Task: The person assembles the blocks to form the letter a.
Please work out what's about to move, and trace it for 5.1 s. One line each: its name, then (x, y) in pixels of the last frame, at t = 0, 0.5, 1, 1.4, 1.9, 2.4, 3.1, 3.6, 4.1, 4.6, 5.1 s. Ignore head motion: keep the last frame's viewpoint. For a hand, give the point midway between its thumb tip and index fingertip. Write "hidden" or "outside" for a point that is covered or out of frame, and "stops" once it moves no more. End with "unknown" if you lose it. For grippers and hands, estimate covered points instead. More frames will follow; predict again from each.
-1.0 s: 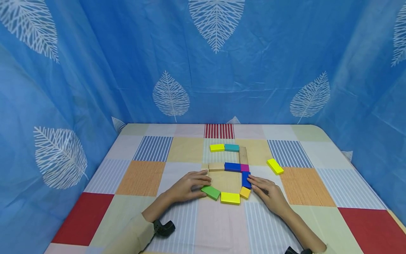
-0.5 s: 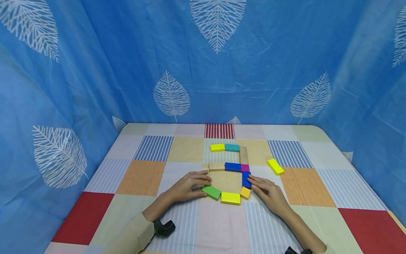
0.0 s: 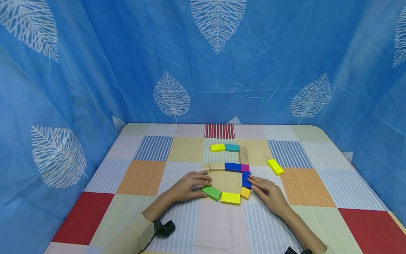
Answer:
left hand: (211, 192) (209, 182) (205, 176) stops

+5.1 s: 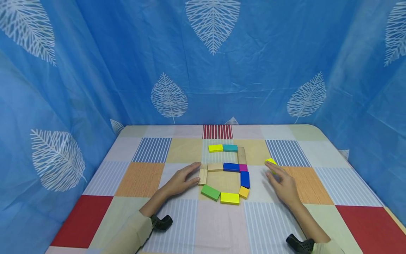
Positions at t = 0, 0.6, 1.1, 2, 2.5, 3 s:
yellow rectangular block: (272, 163) (272, 166) (264, 187) (258, 193) stops
right hand: (268, 170) (277, 168) (268, 189) (263, 194) stops

